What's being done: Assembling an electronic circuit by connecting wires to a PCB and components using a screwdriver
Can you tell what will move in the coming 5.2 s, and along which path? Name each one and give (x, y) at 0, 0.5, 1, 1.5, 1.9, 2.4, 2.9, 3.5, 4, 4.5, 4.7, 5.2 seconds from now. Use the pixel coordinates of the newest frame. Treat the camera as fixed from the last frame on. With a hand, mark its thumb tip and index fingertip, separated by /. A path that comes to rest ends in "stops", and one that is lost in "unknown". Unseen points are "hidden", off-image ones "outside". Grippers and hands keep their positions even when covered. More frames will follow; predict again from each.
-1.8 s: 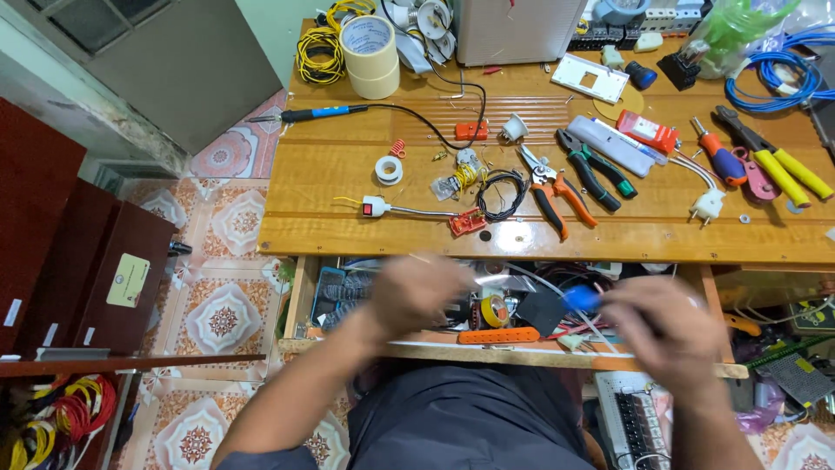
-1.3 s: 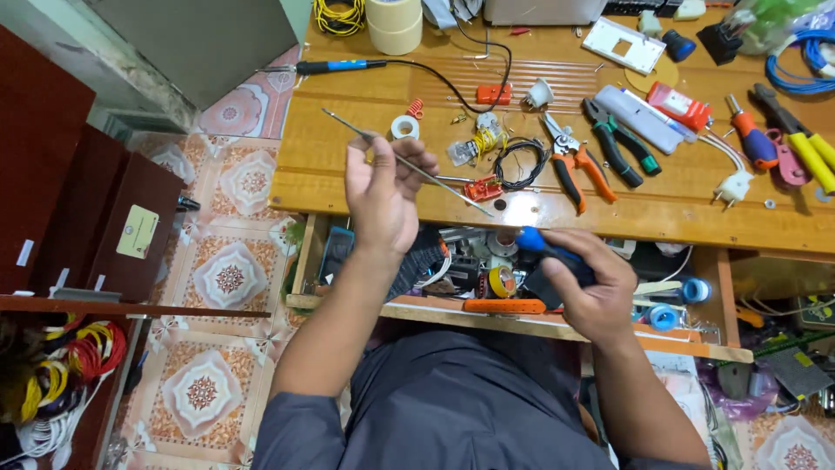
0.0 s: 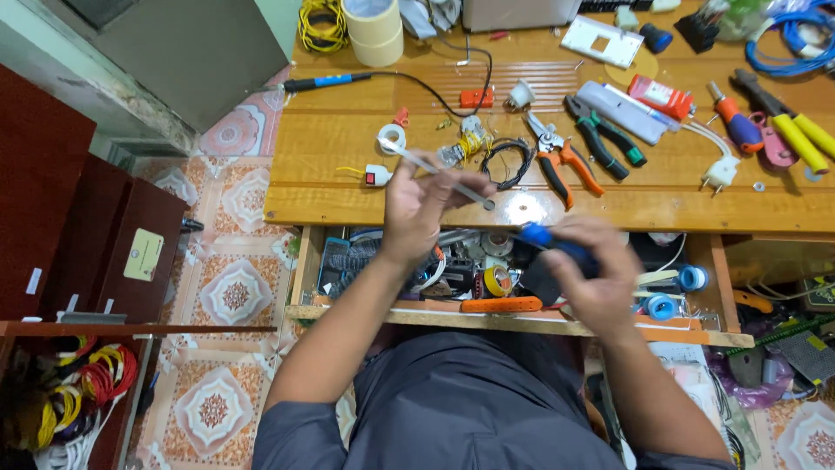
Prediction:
long blue-handled screwdriver: (532, 234) (686, 235) (668, 235) (646, 231) (649, 233) (634, 240) (614, 229) (613, 229) (611, 223) (612, 212) stops
left hand: (449, 178)/(442, 165) (473, 201)/(468, 167) (450, 183)/(458, 168) (467, 188)/(466, 169) (462, 186)/(462, 175) (456, 176)/(453, 173) (453, 176)/(454, 175) (446, 177)/(456, 175) (445, 180)/(457, 174) (453, 181)/(457, 176) (442, 179)/(456, 175) (450, 179)/(454, 177)
right hand: (550, 250)/(559, 234) (714, 247)/(726, 246) (694, 245)/(710, 244) (671, 242)/(685, 239) (675, 245)/(690, 239) (658, 252)/(675, 245) (637, 235)/(650, 229) (637, 234)/(648, 229) (631, 238)/(649, 213) (641, 225)/(668, 192) (646, 217)/(662, 195) (636, 226)/(667, 193)

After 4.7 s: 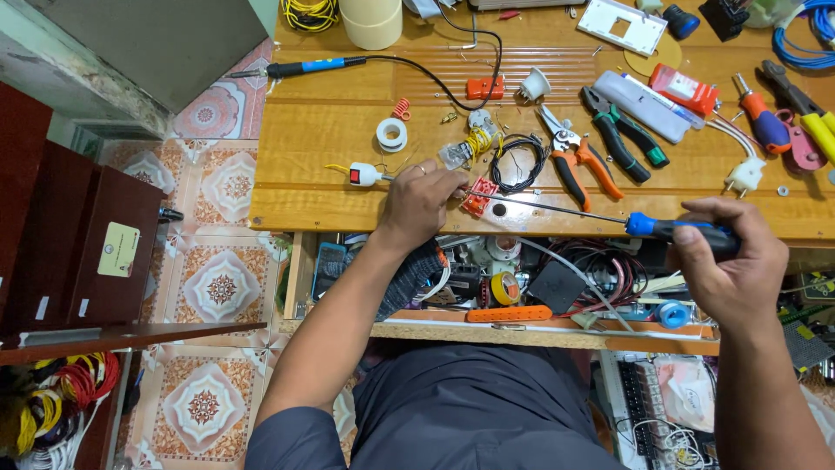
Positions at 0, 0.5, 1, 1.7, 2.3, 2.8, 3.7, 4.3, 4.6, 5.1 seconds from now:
long blue-handled screwdriver: (639, 225) (637, 224) (637, 222) (634, 225) (628, 227) (644, 221) (755, 145) (691, 122) (682, 126) (677, 123)
small brass terminal: (462, 192) (462, 191) (462, 192) (461, 193) (460, 194) (462, 191) (458, 179) (463, 177) stops
right hand: (676, 230)/(694, 207) (665, 241)/(702, 206) (669, 227)/(697, 205) (658, 245)/(682, 214) (655, 240)/(667, 225) (678, 229)/(687, 210) (777, 161)/(783, 150) (697, 137)/(721, 126) (691, 138)/(713, 125) (508, 178)/(516, 153)

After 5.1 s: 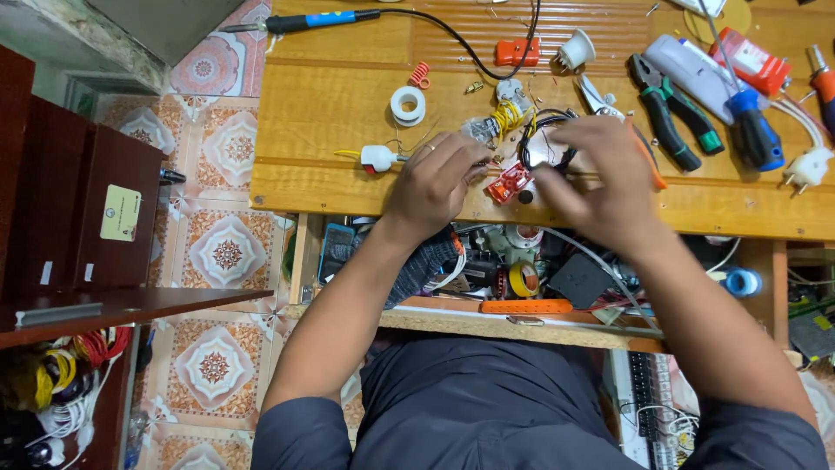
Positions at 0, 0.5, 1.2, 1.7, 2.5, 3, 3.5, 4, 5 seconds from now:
small brass terminal: (494, 162) (505, 166) (503, 165) (499, 162) (497, 166) (493, 170) hidden hidden (480, 202)
small brass terminal: (474, 87) (474, 87) (474, 87) (474, 87) (474, 87) (474, 87) (474, 87) (473, 107) (471, 151)
left hand: (484, 163)/(492, 155) (499, 164)/(503, 149) (493, 163)/(501, 149) (496, 165)/(498, 145) (496, 169)/(498, 158) (494, 171)/(497, 160) (492, 172)/(492, 155) (467, 149)/(460, 120) (472, 159)/(475, 158)
right hand: (542, 166)/(555, 137) (504, 167)/(504, 152) (504, 165)/(505, 152) (505, 169)/(509, 154) (507, 172)/(506, 162) (502, 174)/(503, 167) (496, 97)/(489, 83) (463, 95)/(470, 85) (482, 157)/(472, 154)

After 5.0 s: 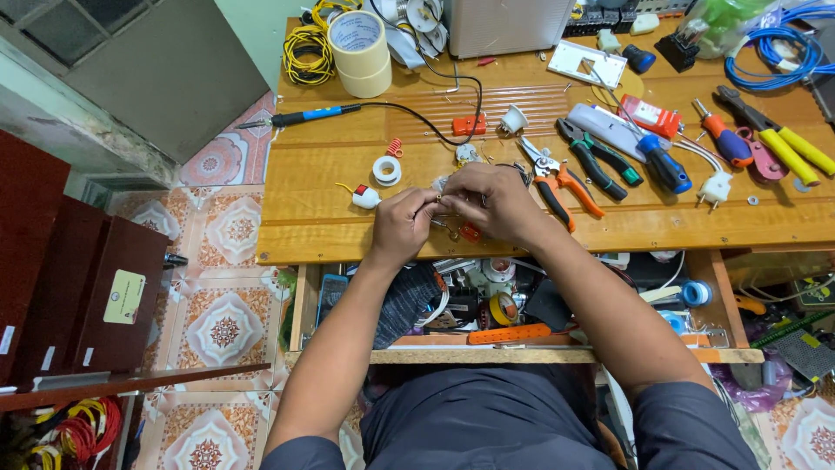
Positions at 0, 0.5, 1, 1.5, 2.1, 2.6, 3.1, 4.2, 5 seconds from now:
long blue-handled screwdriver: (648, 145) (646, 146) (711, 128) (641, 198) (630, 201) (614, 200) (622, 192) (613, 202) (609, 192)
right hand: (447, 195)/(439, 194) (602, 142)/(606, 125) (724, 144)/(725, 135) (667, 197)/(665, 188) (652, 196)/(653, 189) (636, 193)/(639, 190) (642, 185)/(646, 183) (634, 195)/(635, 190) (642, 189)/(658, 159)

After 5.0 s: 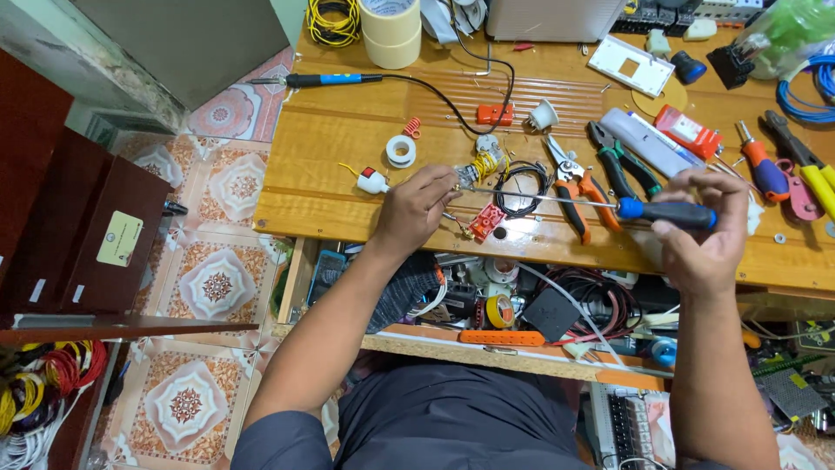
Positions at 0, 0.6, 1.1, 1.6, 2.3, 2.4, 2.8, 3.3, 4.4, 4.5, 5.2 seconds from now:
long blue-handled screwdriver: (629, 209) (631, 208) (630, 209) (631, 207) (674, 175) (633, 187) (490, 170) (531, 177) (533, 200) stops
small brass terminal: (458, 187) (457, 189) (457, 189) (457, 189) (459, 186) (461, 188) (457, 186) (470, 199) (480, 211) stops
left hand: (454, 192)/(460, 178) (452, 191)/(460, 178) (452, 194)/(459, 179) (454, 194)/(460, 179) (460, 190)/(459, 177) (461, 193)/(462, 182) (453, 193)/(460, 185) (460, 201)/(460, 175) (466, 213)/(465, 208) (466, 213)/(465, 208) (466, 211)/(470, 203)
right hand: (667, 214)/(690, 185) (670, 215)/(691, 184) (667, 217)/(685, 191) (677, 207)/(680, 194) (665, 216)/(661, 172) (608, 218)/(612, 177) (460, 193)/(460, 172) (485, 194)/(492, 174) (487, 214)/(491, 202) stops

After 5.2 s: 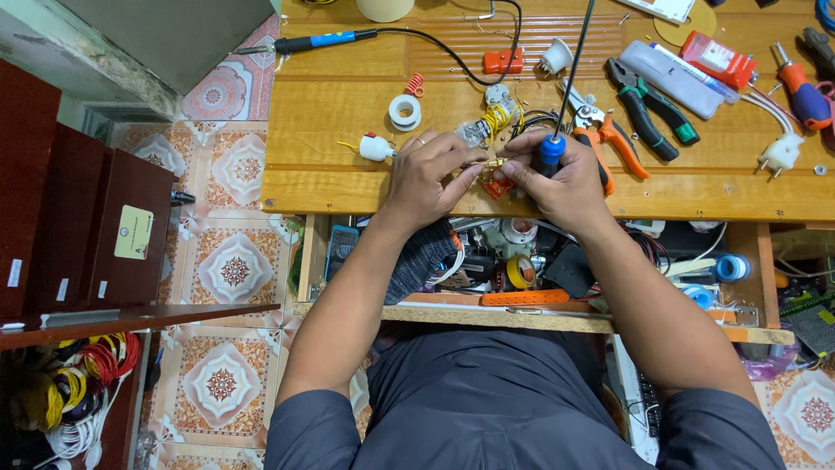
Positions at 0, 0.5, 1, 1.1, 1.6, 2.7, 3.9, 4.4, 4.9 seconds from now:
long blue-handled screwdriver: (552, 149) (548, 149) (548, 148) (546, 149) (558, 170) (571, 238) (573, 230) (569, 236) (570, 236)
white switch with red button and wired stem: (376, 148) (377, 149) (376, 151) (375, 151) (360, 152) (345, 156) (343, 153) stops
small brass terminal: (496, 162) (494, 162) (492, 160) (491, 159) (469, 143) (440, 135) stops
left hand: (482, 165)/(485, 156) (480, 163)/(486, 157) (482, 164)/(487, 152) (484, 166)/(486, 155) (466, 145)/(465, 142) (432, 134)/(434, 131) stops
right hand: (502, 165)/(509, 148) (500, 156)/(506, 139) (497, 153)/(503, 135) (496, 154)/(503, 135) (540, 188)/(561, 149) (570, 255)/(573, 228) (575, 245)/(584, 223) (569, 253)/(586, 235) (569, 252)/(584, 233)

